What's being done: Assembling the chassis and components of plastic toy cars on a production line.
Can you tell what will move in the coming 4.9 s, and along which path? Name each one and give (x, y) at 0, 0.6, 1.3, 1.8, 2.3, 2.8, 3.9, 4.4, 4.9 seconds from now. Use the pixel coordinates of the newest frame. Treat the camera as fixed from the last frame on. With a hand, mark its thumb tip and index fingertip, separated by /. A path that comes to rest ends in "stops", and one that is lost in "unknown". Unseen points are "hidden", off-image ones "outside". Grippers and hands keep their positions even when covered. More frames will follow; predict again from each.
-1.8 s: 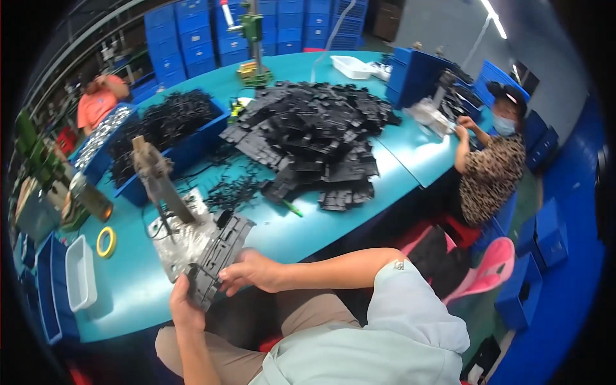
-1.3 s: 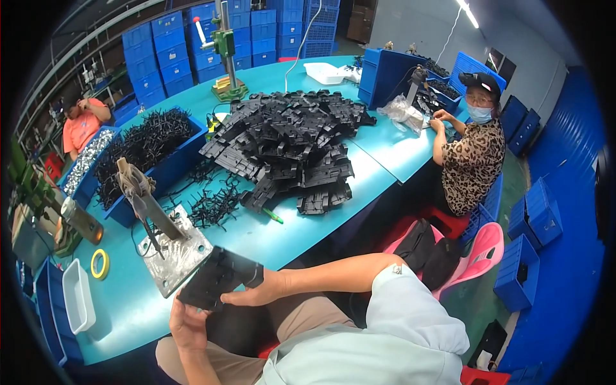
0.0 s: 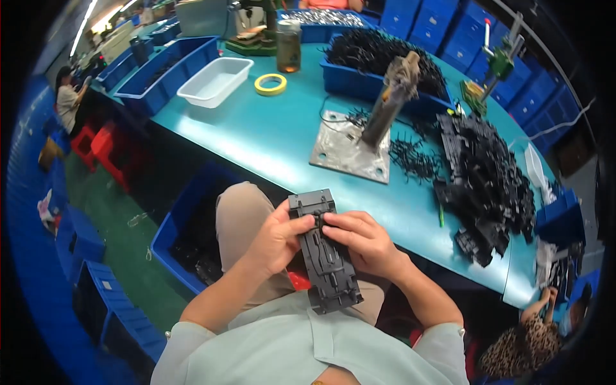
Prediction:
black plastic toy car chassis: (323, 252) (351, 214) (347, 219) (360, 189) (366, 167) (368, 159) (370, 156) (371, 154) (370, 159)
left hand: (309, 217)/(315, 201) (327, 235)/(328, 225) (322, 221)/(327, 223) (329, 180)/(330, 189) (334, 150)/(334, 162) (337, 140)/(336, 152) (338, 136)/(337, 147) stops
right hand: (341, 244)/(330, 228) (353, 229)/(344, 231) (353, 228)/(341, 236) (362, 198)/(356, 205) (360, 172)/(352, 177) (364, 163)/(354, 166) (367, 159)/(358, 161) (367, 157)/(358, 160) unknown

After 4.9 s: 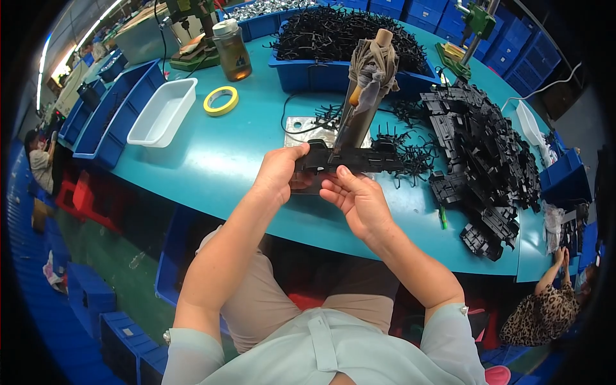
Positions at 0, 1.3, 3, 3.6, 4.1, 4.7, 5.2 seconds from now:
black plastic toy car chassis: (348, 160) (354, 160) (360, 223) (374, 233) (371, 259) (335, 289) (328, 309)
left hand: (304, 146)/(312, 152) (317, 146)/(322, 153) (319, 227)/(322, 223) (71, 70)/(64, 87) (252, 246)/(274, 252) (320, 272)/(324, 250) (313, 288)/(322, 277)

